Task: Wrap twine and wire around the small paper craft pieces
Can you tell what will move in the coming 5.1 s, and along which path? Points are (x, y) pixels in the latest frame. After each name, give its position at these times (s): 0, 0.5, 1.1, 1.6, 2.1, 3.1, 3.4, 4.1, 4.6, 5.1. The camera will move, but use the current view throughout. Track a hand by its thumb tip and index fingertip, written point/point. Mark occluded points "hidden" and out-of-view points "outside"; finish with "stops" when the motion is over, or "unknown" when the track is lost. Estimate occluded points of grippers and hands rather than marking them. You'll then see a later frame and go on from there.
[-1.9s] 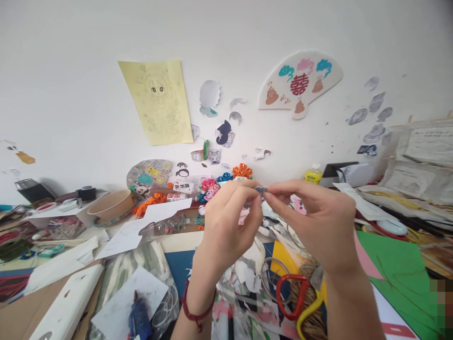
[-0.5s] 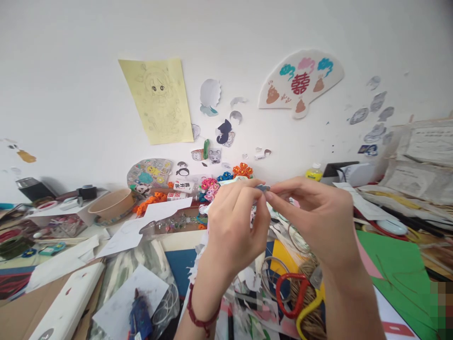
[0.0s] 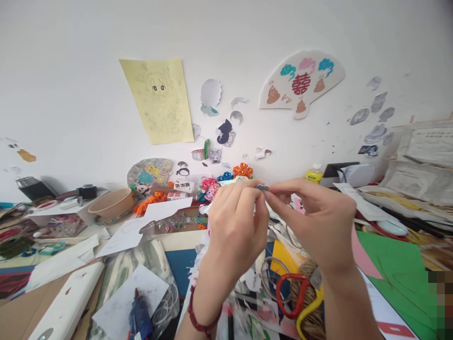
small blue-gray paper cutout: (261, 188) (259, 189) (258, 188) (267, 185) (263, 196) (270, 194) (270, 192) (271, 193) (270, 192) (263, 192)
left hand: (261, 198)/(266, 203) (256, 195)/(262, 203) (254, 192)/(262, 196) (264, 192)/(265, 191) (257, 194)/(262, 196) (266, 201)/(274, 201) (266, 199)/(275, 203) (271, 200)/(275, 202) (270, 198)/(275, 201) (262, 198)/(266, 202)
right hand: (269, 194)/(268, 194) (266, 193)/(264, 197) (269, 194)/(258, 200) (271, 192)/(271, 192) (266, 201)/(273, 198) (267, 211)/(277, 199) (265, 208)/(274, 199) (269, 203)/(276, 198) (270, 199)/(276, 197) (267, 198)/(271, 199)

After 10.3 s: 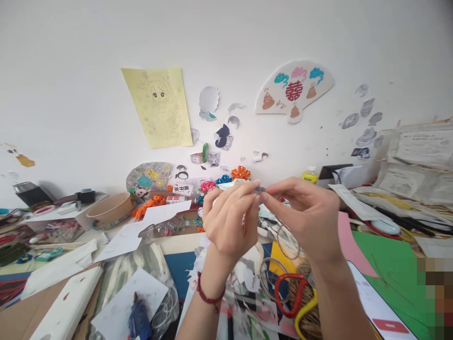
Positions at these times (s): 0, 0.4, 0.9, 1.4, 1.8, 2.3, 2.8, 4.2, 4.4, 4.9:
small blue-gray paper cutout: (259, 190) (258, 189) (257, 191) (259, 190) (259, 191) (259, 191) (259, 191) (257, 191) (257, 192) (249, 194)
left hand: (255, 197)/(261, 201) (255, 196)/(261, 199) (255, 197)/(260, 201) (253, 199)/(259, 203) (254, 197)/(259, 202) (252, 199)/(259, 205) (253, 199)/(259, 204) (256, 200)/(262, 204) (254, 200)/(261, 205) (246, 202)/(251, 205)
right hand: (261, 194)/(264, 194) (260, 196)/(263, 195) (258, 196)/(260, 196) (262, 196)/(264, 196) (262, 196)/(264, 195) (261, 196)/(263, 195) (262, 197)/(264, 196) (259, 197)/(259, 198) (259, 197)/(257, 199) (253, 202)/(250, 201)

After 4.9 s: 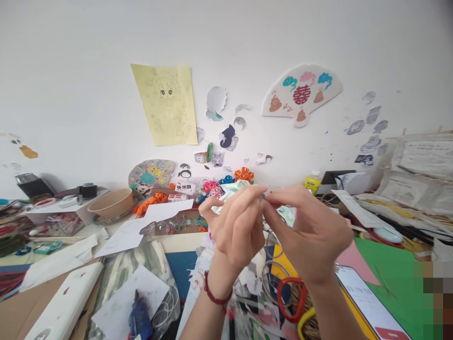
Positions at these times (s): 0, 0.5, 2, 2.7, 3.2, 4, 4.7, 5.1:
small blue-gray paper cutout: (263, 195) (267, 196) (268, 195) (271, 200) (271, 199) (256, 196) stops
left hand: (260, 204)/(266, 207) (263, 204)/(269, 207) (263, 203)/(274, 204) (264, 204)/(272, 207) (264, 202)/(272, 204) (250, 190)/(254, 189) stops
right hand: (266, 204)/(265, 203) (269, 204)/(268, 205) (272, 205)/(272, 202) (277, 198)/(278, 200) (276, 198)/(277, 200) (263, 193)/(262, 191) (255, 192)/(256, 190) (255, 192)/(256, 190)

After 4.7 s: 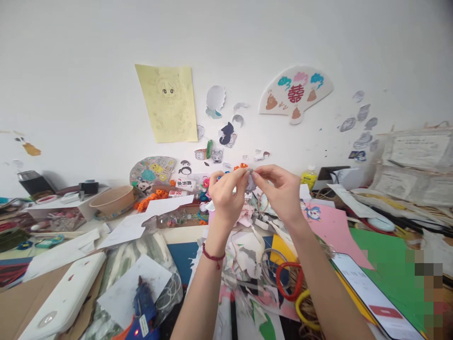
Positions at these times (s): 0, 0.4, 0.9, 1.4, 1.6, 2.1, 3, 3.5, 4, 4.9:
small blue-gray paper cutout: (250, 178) (251, 177) (250, 173) (251, 173) (252, 173) (251, 173) (251, 173) (251, 173) (252, 173) (238, 186)
left hand: (246, 174)/(249, 172) (246, 173)/(249, 172) (247, 176)/(251, 175) (246, 175)/(250, 174) (248, 175)/(253, 174) (247, 176)/(252, 174) (246, 176)/(251, 173) (247, 175)/(252, 173) (247, 176)/(252, 174) (237, 196)/(242, 192)
right hand: (252, 174)/(254, 174) (253, 174)/(254, 173) (254, 174)/(253, 173) (256, 172)/(256, 172) (255, 173)/(257, 172) (255, 175)/(253, 175) (256, 173)/(255, 173) (256, 174)/(255, 173) (255, 173)/(255, 172) (241, 194)/(240, 191)

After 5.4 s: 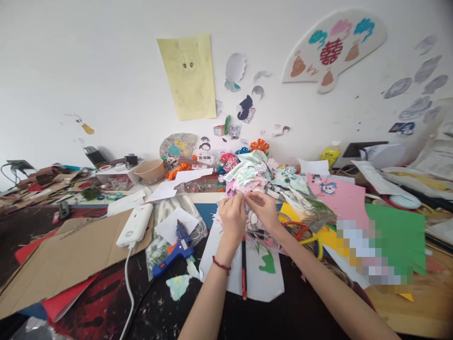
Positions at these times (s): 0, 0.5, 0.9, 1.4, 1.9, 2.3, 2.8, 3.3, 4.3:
right hand: (245, 197)/(246, 198) (253, 195)/(253, 195) (253, 196)/(254, 196) (253, 197)/(253, 197) stops

